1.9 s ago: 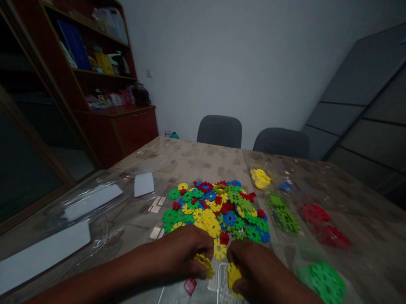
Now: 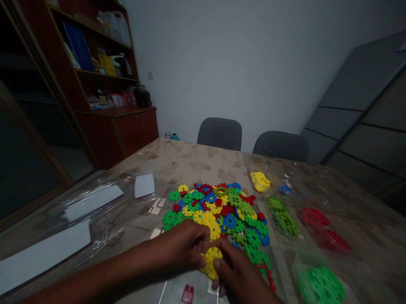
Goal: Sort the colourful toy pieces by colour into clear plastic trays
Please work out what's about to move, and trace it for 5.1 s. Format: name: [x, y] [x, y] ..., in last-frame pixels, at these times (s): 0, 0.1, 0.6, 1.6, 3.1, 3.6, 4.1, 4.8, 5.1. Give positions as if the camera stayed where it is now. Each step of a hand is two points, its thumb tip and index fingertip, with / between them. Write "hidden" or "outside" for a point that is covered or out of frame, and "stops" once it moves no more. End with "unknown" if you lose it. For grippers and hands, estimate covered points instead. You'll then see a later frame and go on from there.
bunch of yellow gear pieces: [213, 261] [212, 262] [231, 236] [208, 226] hidden hidden hidden hidden hidden
pile of mixed colourful toy pieces: [217, 215] [217, 215] [217, 215] [214, 218] [208, 224] [209, 228] [210, 234] [207, 234] [207, 232]
left hand: [197, 265]/[200, 257] [199, 266]/[201, 256] [195, 228]/[189, 228] [183, 213]/[188, 199] [179, 240]/[201, 214] [174, 252]/[194, 225] [214, 248]/[226, 221] [197, 251]/[207, 227] [199, 257]/[208, 227]
right hand: [208, 261]/[205, 257] [208, 257]/[203, 259] [230, 236]/[224, 224] [256, 228]/[250, 214] [217, 232]/[210, 214] [235, 271]/[231, 243] [243, 240]/[234, 223] [230, 228]/[229, 219] [229, 229]/[231, 215]

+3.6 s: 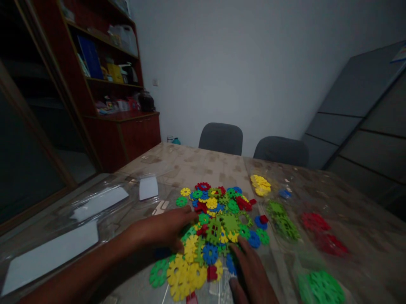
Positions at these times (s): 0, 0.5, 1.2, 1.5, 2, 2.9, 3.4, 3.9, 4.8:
bunch of lime green square pieces: [223, 226] [229, 226] [228, 226] [230, 227] [208, 238] [212, 239] [282, 202] [275, 206] [276, 207]
left hand: [176, 254]/[196, 227] [216, 250]/[228, 224] [200, 253]/[209, 229] [201, 259]/[210, 229] [189, 243]/[199, 225] [186, 240]/[195, 230] [188, 238]/[196, 231] [187, 239]/[196, 231] [180, 256]/[199, 233]
right hand: [237, 275]/[232, 246] [244, 243]/[236, 226] [232, 231]/[230, 222] [231, 232]/[232, 218] [209, 247]/[211, 224] [211, 255]/[210, 229] [282, 205]/[280, 199] [284, 209]/[277, 202] [234, 261]/[229, 253]

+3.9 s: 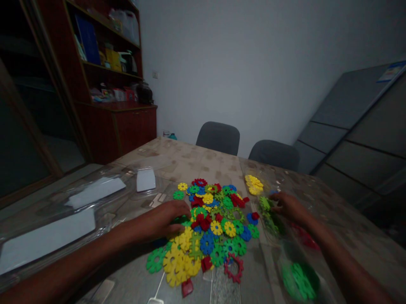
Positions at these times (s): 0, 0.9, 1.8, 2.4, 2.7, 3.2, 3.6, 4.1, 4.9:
bunch of green gear pieces: hidden [221, 249] [234, 246] [226, 244] [227, 243] [238, 239] [238, 241] [230, 237] [206, 245]
small bunch of green gear pieces: hidden [155, 263] [166, 249] [165, 226] [164, 213] [166, 221] [168, 222] [178, 219] [202, 244]
left hand: [184, 230]/[192, 224] [176, 246]/[195, 225] [152, 254]/[166, 243] [157, 226]/[159, 228] [159, 223]/[162, 222] [157, 227]/[164, 219] [157, 230]/[166, 218] [171, 221]/[171, 221] [194, 257]/[197, 238]
right hand: [274, 208]/[268, 201] [227, 252]/[222, 245] [243, 253]/[237, 244] [232, 257]/[225, 240] [233, 252]/[227, 245] [249, 254]/[238, 244] [245, 258]/[237, 234] [235, 247]/[230, 238] [207, 256]/[203, 239]

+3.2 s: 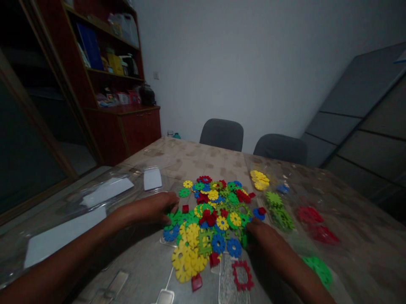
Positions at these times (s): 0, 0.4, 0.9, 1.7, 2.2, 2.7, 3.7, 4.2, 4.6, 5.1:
bunch of green gear pieces: [245, 233] [245, 235] [236, 232] [212, 239] [295, 219] [317, 272] [294, 260] [319, 267] stops
small bunch of green gear pieces: [173, 217] [174, 218] [184, 215] [208, 238] [289, 218] hidden hidden hidden hidden hidden
left hand: [164, 223]/[171, 215] [165, 225]/[173, 214] [177, 217]/[177, 217] [201, 250]/[203, 233] [202, 235]/[205, 233] [201, 230]/[201, 232] [190, 231]/[197, 224] stops
right hand: [255, 248]/[244, 239] [252, 252]/[243, 229] [241, 241]/[236, 233] [213, 249]/[209, 234] [297, 226]/[289, 213] [342, 269]/[325, 256] [303, 275]/[295, 261] unknown

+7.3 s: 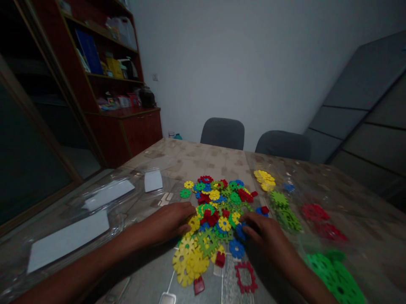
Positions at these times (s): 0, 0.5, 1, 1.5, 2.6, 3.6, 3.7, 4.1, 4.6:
bunch of blue gear pieces: [240, 231] [236, 248] [230, 242] [233, 243] [226, 236] [246, 232] [247, 233] [247, 228] [218, 240]
lime green square lattice piece: [208, 242] [208, 242] [208, 242] [196, 246] [172, 261] stops
blue gear piece: hidden hidden hidden hidden hidden [199, 238] [199, 239] [201, 233] [211, 240]
left hand: [187, 228]/[190, 226] [208, 229]/[213, 231] [208, 227]/[210, 231] [199, 233]/[202, 243] [204, 233]/[206, 240] [197, 237]/[208, 244] [195, 238]/[207, 244] [198, 236]/[209, 237] [208, 246]/[220, 232]
right hand: [243, 230]/[238, 231] [243, 259]/[237, 245] [236, 250]/[224, 229] [238, 251]/[226, 237] [230, 243]/[222, 236] [251, 233]/[247, 229] [251, 234]/[247, 232] [250, 234]/[249, 231] [221, 245]/[223, 239]

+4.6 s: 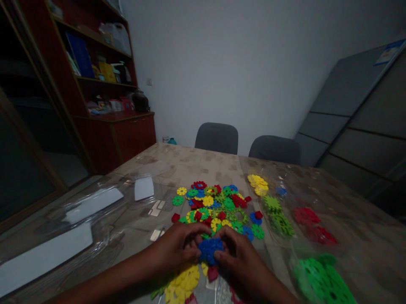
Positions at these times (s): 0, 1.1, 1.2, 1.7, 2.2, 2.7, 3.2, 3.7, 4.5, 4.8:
bunch of blue gear pieces: [211, 250] [292, 183] [284, 191] stops
blue gear piece: hidden hidden hidden [160, 247] [162, 245] [172, 234] [181, 222] [186, 245] [189, 241] [189, 242]
small bunch of blue gear pieces: hidden [245, 237] [245, 237] [245, 237] [238, 238] [241, 220] [241, 225] [239, 252] [233, 238] [234, 246]
left hand: [200, 257]/[213, 241] [197, 232]/[206, 225] [196, 229]/[203, 221] [177, 219]/[180, 216] [155, 252]/[179, 221] [168, 241]/[193, 217] [178, 223]/[186, 222] [184, 247]/[190, 250] stops
right hand: [214, 255]/[217, 249] [294, 172]/[295, 172] unknown

